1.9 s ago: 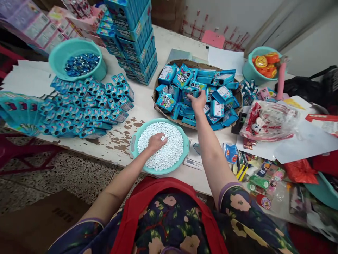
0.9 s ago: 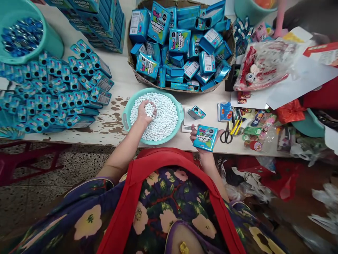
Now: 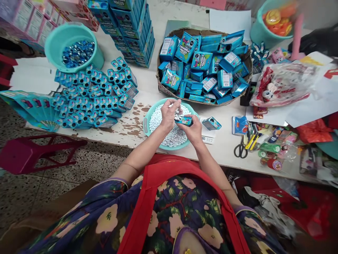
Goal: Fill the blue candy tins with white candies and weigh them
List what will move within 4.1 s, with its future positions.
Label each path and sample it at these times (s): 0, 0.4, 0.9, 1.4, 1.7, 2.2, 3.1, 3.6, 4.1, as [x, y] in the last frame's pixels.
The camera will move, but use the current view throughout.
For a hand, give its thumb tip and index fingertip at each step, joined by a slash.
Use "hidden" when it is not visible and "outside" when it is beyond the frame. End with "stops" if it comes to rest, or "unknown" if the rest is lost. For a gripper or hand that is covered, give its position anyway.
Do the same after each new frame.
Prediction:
blue candy tin: [184, 121] [185, 121] [184, 119] [191, 121] [197, 123] [192, 125] [183, 123] [187, 121] [182, 122]
left hand: [181, 99]/[177, 104] [183, 97]/[179, 104] [181, 95]/[179, 103] [175, 95]/[176, 100] [185, 117]/[183, 114] [176, 107]/[174, 112] [177, 96]/[174, 110] [180, 98]/[177, 105] [176, 90]/[178, 100]
right hand: [179, 122]/[184, 117] [179, 121]/[185, 117] [179, 121]/[184, 117] [185, 123]/[191, 117] [192, 126]/[199, 120] [187, 127]/[194, 122] [179, 124]/[184, 119] [181, 123]/[185, 119] [177, 122]/[181, 119]

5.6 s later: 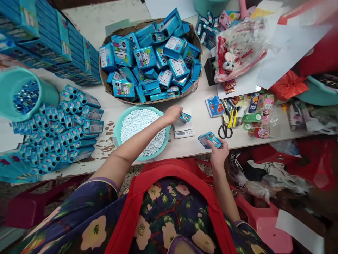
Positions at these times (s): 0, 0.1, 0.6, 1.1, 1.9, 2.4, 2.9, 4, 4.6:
blue candy tin: [183, 117] [184, 117] [184, 117] [184, 118] [139, 106] [103, 128] stops
blue candy tin: [210, 140] [210, 141] [211, 138] [210, 141] [194, 123] [185, 118] [185, 118] [184, 118] [156, 128]
left hand: [178, 115]/[180, 116] [178, 115]/[181, 114] [179, 115]/[182, 114] [170, 107]/[170, 108] [134, 115]/[131, 115] [106, 134]/[104, 132] [101, 130]/[96, 132] [132, 116]/[134, 123] [129, 108]/[140, 115]
right hand: [208, 140]/[217, 139] [209, 140]/[216, 139] [210, 137]/[217, 136] [209, 140]/[217, 138] [190, 124]/[198, 120] [190, 123]/[201, 114] [196, 131]/[201, 129] [184, 123]/[190, 114] [152, 131]/[153, 124]

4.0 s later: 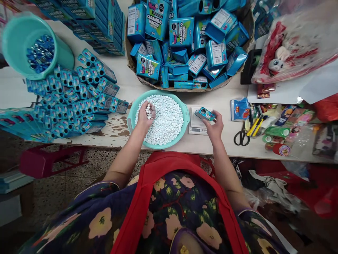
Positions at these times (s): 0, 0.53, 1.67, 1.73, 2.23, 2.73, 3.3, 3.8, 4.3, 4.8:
blue candy tin: [205, 114] [177, 120] [205, 114] [205, 114] [207, 114] [209, 114] [123, 89] [120, 89] stops
blue candy tin: [148, 68] [148, 68] [143, 66] [142, 70] [221, 111] [230, 134] [208, 128] [194, 128] [176, 123] [166, 124]
left hand: [151, 100]/[152, 109] [158, 92]/[167, 103] [144, 63]/[136, 67] [137, 67]/[132, 71] [225, 111]/[220, 108] [203, 113]/[209, 110] [129, 82]/[117, 80] [161, 110]/[157, 109] [157, 107]/[156, 109] [148, 102]/[149, 106]
right hand: [204, 120]/[213, 113] [173, 122]/[176, 115] [216, 119]/[226, 114] [221, 121]/[228, 117] [218, 125]/[247, 111] [220, 136]/[229, 129] [202, 131]/[205, 126] [188, 130]/[194, 123] [169, 126]/[175, 118] [163, 128]/[162, 120]

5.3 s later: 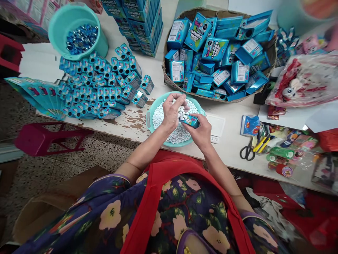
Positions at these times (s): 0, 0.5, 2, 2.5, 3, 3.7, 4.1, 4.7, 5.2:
blue candy tin: [189, 121] [192, 120] [199, 124] [199, 125] [187, 123] [189, 122] [190, 118] [189, 118] [185, 117]
left hand: [186, 93]/[182, 98] [189, 94]/[186, 99] [189, 111]/[186, 109] [178, 105]/[176, 107] [182, 102]/[180, 104] [187, 95]/[183, 101] [187, 93]/[185, 99] [183, 87]/[185, 96] [179, 89]/[182, 97]
right hand: [183, 123]/[188, 116] [185, 122]/[190, 114] [194, 127]/[200, 119] [194, 128]/[201, 120] [183, 125]/[186, 119] [184, 124]/[188, 117] [185, 120]/[189, 114] [184, 120]/[189, 113] [180, 118]/[184, 111]

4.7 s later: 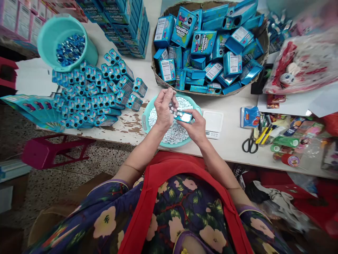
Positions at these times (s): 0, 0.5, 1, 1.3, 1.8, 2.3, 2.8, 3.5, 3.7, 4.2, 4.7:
blue candy tin: [184, 116] [180, 115] [184, 115] [185, 116] [191, 115] [196, 114] [187, 113] [219, 119] stops
blue candy tin: [196, 75] [196, 75] [196, 75] [196, 75] [196, 75] [196, 75] [196, 75] [197, 72] [195, 64] [189, 138] [197, 133]
left hand: [171, 85]/[176, 94] [168, 88]/[172, 96] [179, 94]/[178, 104] [187, 101]/[183, 107] [187, 110]/[185, 110] [176, 104]/[176, 104] [180, 90]/[181, 94] [195, 77]/[198, 67] [195, 77]/[193, 62] [170, 112]/[166, 106] [180, 110]/[175, 111]
right hand: [178, 119]/[183, 111] [174, 118]/[178, 110] [181, 118]/[183, 112] [181, 119]/[183, 112] [186, 117]/[189, 110] [191, 119]/[197, 110] [182, 116]/[186, 108] [216, 119]/[223, 116] [225, 119]/[233, 114] [190, 135]/[189, 129] [194, 132]/[197, 127]

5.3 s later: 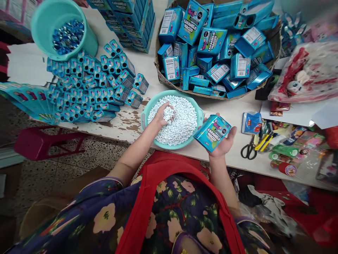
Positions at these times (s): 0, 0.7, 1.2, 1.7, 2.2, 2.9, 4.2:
blue candy tin: [213, 133] [195, 135] [185, 122] [184, 123] [186, 123] [193, 126] [182, 123]
left hand: [169, 102]/[171, 108] [171, 103]/[172, 106] [176, 98]/[174, 102] [179, 91]/[177, 102] [180, 92]/[180, 102] [172, 91]/[177, 94] [178, 98]/[174, 103]
right hand: [233, 126]/[209, 116] [196, 132]/[197, 123] [179, 123]/[184, 117] [179, 122]/[184, 117] [178, 123]/[184, 117] [184, 127]/[191, 120] [176, 124]/[181, 119]

